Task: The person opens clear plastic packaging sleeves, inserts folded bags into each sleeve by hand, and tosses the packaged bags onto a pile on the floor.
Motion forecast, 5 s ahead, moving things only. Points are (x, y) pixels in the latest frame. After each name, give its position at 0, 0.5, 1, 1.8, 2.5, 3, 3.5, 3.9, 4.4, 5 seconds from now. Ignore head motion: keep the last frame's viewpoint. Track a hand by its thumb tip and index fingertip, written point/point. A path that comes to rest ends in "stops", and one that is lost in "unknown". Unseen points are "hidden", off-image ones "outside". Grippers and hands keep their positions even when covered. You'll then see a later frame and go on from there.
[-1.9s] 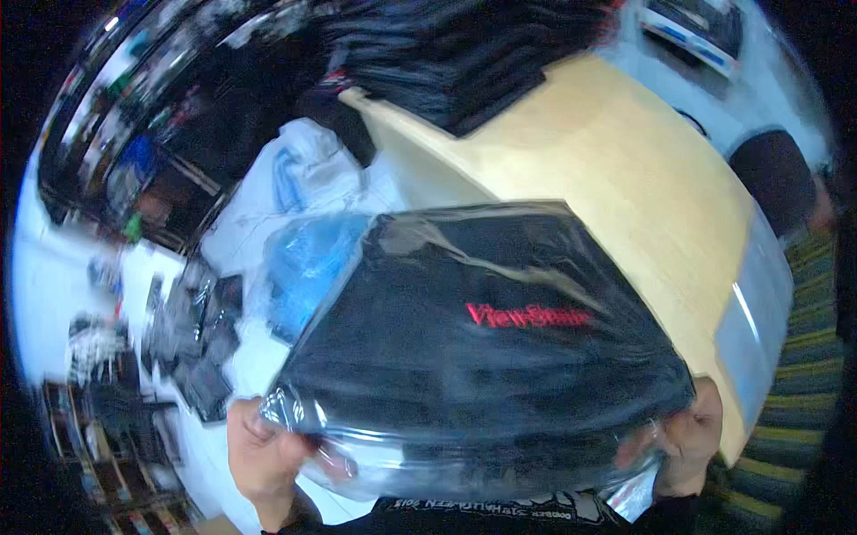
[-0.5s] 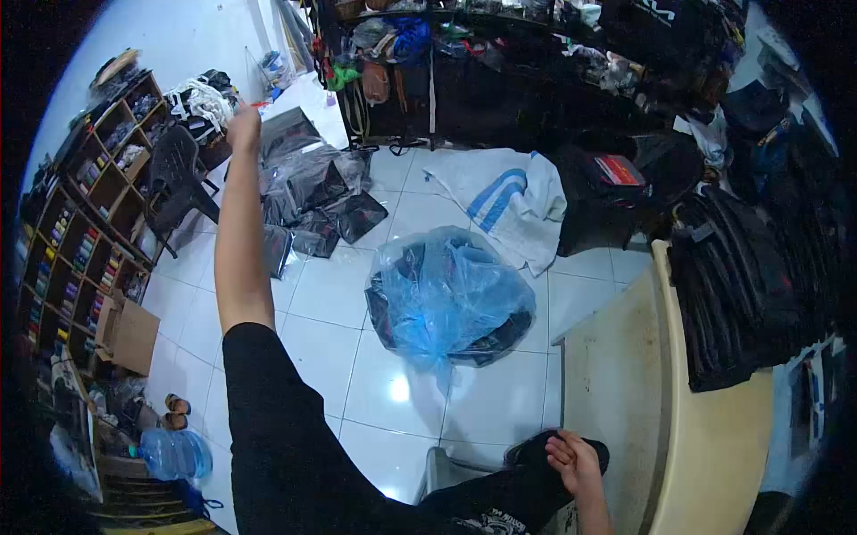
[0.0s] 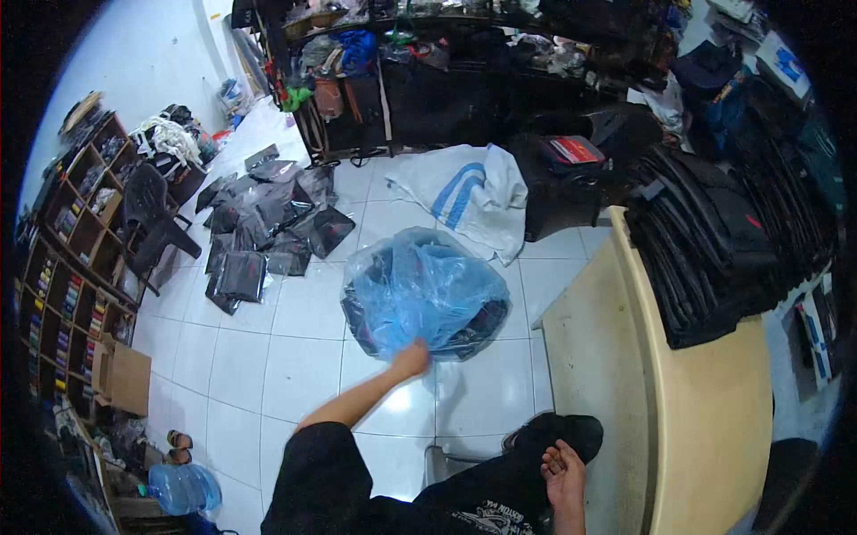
clear plastic sleeve: outside outside outside hidden outside outside outside hidden hidden (706, 497)
left hand: (423, 356)/(419, 348) (600, 493)/(615, 486) outside unknown
right hand: (567, 448)/(560, 442) (619, 504)/(613, 495) unknown

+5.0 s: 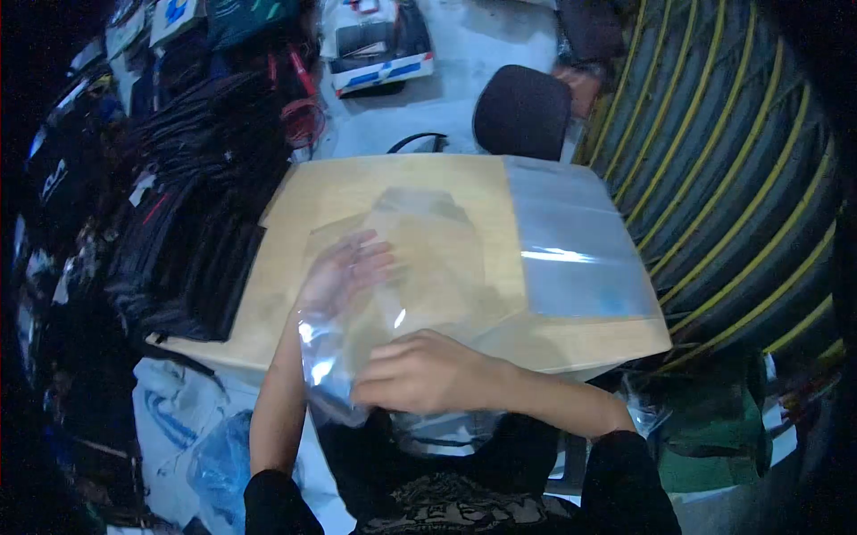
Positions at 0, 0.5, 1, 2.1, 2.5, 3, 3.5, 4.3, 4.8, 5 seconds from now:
clear plastic sleeve: (402, 301) (358, 272) (336, 290) (402, 290) (431, 316) (453, 319) (485, 346) (471, 312) (454, 313) (450, 323)
left hand: (357, 239)/(376, 235) (334, 352)/(338, 336) (284, 302)/(285, 301) (449, 425)/(458, 415) (505, 469)/(516, 458) (500, 476)/(512, 464) outside (409, 449)/(406, 434) (451, 321)/(440, 301) (426, 291)/(410, 266)
right hand: (382, 399)/(367, 392) (353, 350)/(354, 325) (383, 390)/(375, 383) (475, 218)/(463, 210) (471, 219)/(450, 222) (505, 206)/(478, 208) (532, 176)/(507, 171) (553, 182)/(525, 160) (533, 208)/(498, 185) (528, 215)/(495, 192)

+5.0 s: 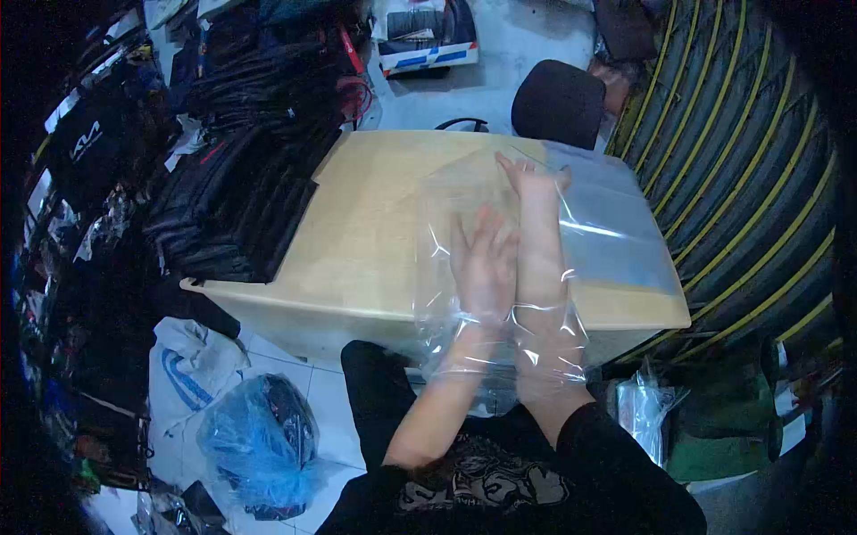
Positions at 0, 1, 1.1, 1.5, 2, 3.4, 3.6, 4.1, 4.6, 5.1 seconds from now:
clear plastic sleeve: (498, 267) (464, 266) (457, 267) (456, 277) (460, 267) (457, 223) (467, 204) (442, 208) (423, 201) (423, 201)
folded black ViewSonic bag: (198, 174) (198, 174) (198, 174) (198, 174) (198, 174) (198, 174) (198, 174) (198, 174) (191, 189) (192, 196)
left hand: (486, 222)/(469, 206) (361, 165)/(363, 152) (357, 159)/(358, 149) (350, 158)/(338, 151) (372, 169)/(358, 159) (489, 279)/(476, 238) (492, 330)/(479, 282) (445, 268)/(452, 257) (226, 322)/(237, 306) (144, 247)/(163, 241)
right hand: (570, 180)/(541, 159) (469, 171)/(476, 157) (461, 184)/(478, 165) (436, 236)/(459, 196) (450, 207)/(463, 173) (477, 197)/(505, 182) (475, 167)/(504, 152) (472, 323)/(461, 304) (192, 238)/(173, 199) (196, 232)/(182, 216)

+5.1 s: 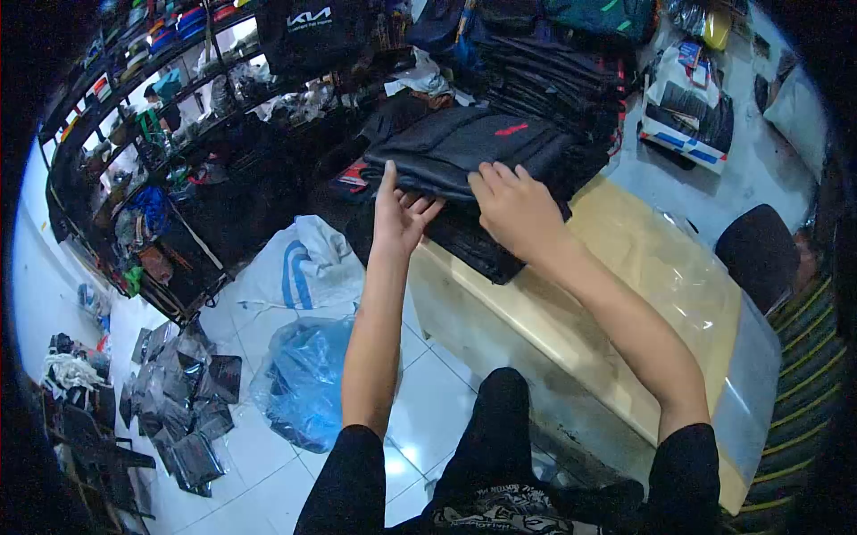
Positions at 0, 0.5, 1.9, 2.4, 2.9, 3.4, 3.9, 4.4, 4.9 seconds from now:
clear plastic sleeve: (663, 288) (663, 288) (663, 288) (684, 325) (703, 324) (661, 299) (657, 312) (686, 358) (688, 400)
folded black ViewSonic bag: (469, 150) (426, 263) (621, 480) (653, 461) (693, 450) (661, 422) (671, 412) (708, 394) (703, 355)
left hand: (396, 166)/(417, 173) (363, 325)/(340, 281) (616, 380)/(640, 353) (682, 356)/(686, 348) (707, 385)/(715, 379) (656, 378)/(654, 374) (641, 380)/(642, 377) (661, 431)/(680, 421) (634, 485)/(655, 480)
right hand: (492, 203)/(482, 175) (527, 282)/(561, 197) (638, 528)/(646, 469) (650, 494)/(661, 446) (693, 423)/(740, 382) (693, 372)/(714, 340) (698, 501)/(702, 493) (660, 441)/(663, 426) (692, 380)/(676, 370)

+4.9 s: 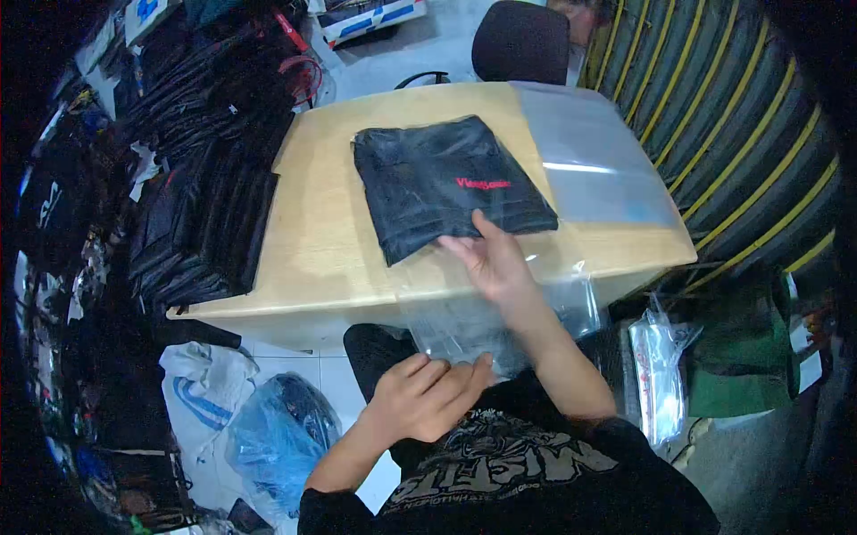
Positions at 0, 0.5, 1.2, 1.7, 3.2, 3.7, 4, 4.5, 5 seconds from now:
clear plastic sleeve: (469, 241) (462, 229) (467, 219) (460, 221) (478, 251) (466, 265) (464, 270) (468, 279) (359, 468)
folded black ViewSonic bag: (449, 185) (447, 175) (460, 189) (453, 184) (472, 213) (464, 241) (460, 247) (461, 262) (328, 449)
left hand: (468, 379)/(484, 361) (422, 393)/(434, 376) (426, 127)/(418, 125) (440, 179)/(423, 152) (410, 294)/(412, 298) (404, 336)/(410, 339) (405, 338)/(415, 342) (408, 348)/(415, 352) outside
right hand: (476, 211)/(452, 216) (540, 445)/(487, 428) (462, 123)/(477, 115) (486, 191)/(487, 162) (575, 189)/(584, 178) (551, 306)/(549, 310) (545, 307)/(549, 320) (565, 319)/(563, 329) (397, 412)/(396, 421)

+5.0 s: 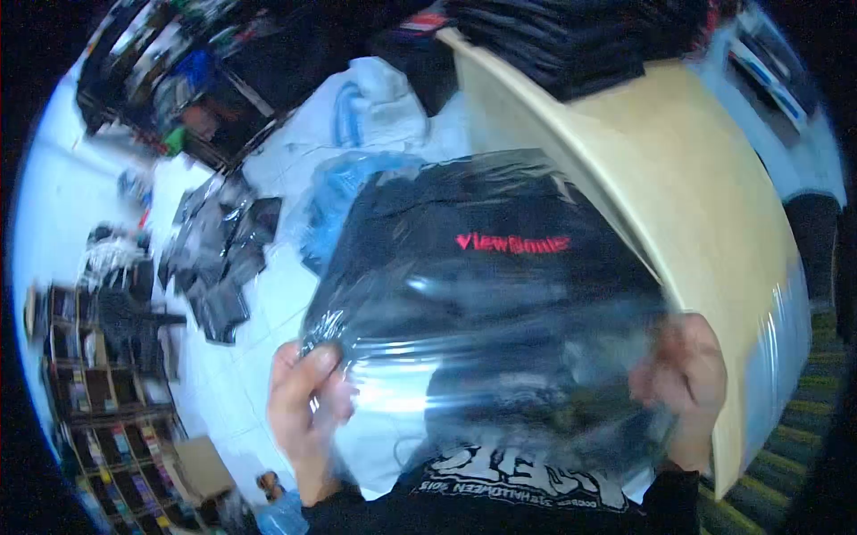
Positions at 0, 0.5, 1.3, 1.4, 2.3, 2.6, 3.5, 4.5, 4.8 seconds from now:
clear plastic sleeve: (489, 314) (453, 285) (147, 190) (147, 190) hidden hidden hidden hidden hidden
folded black ViewSonic bag: (489, 267) (449, 276) (147, 190) (147, 190) hidden hidden hidden hidden hidden
clear plastic sleeve: (777, 341) (777, 341) (777, 341) (777, 341) (777, 341) (777, 341) (713, 253) (690, 231) (696, 257)
left hand: (312, 351)/(329, 365) (381, 288)/(385, 286) (110, 211)/(118, 214) (144, 216)/(143, 219) (607, 281)/(607, 276) (697, 347)/(700, 346) (688, 299)/(704, 289) (721, 268)/(714, 267) (764, 225)/(769, 217)
right hand: (687, 342)/(648, 340) (542, 237)/(528, 243) (508, 233)/(499, 234) (517, 237)/(509, 237) (690, 317)/(685, 304) (743, 373)/(753, 368) (686, 329)/(705, 301) (724, 330)/(731, 318) (698, 376)/(708, 363)

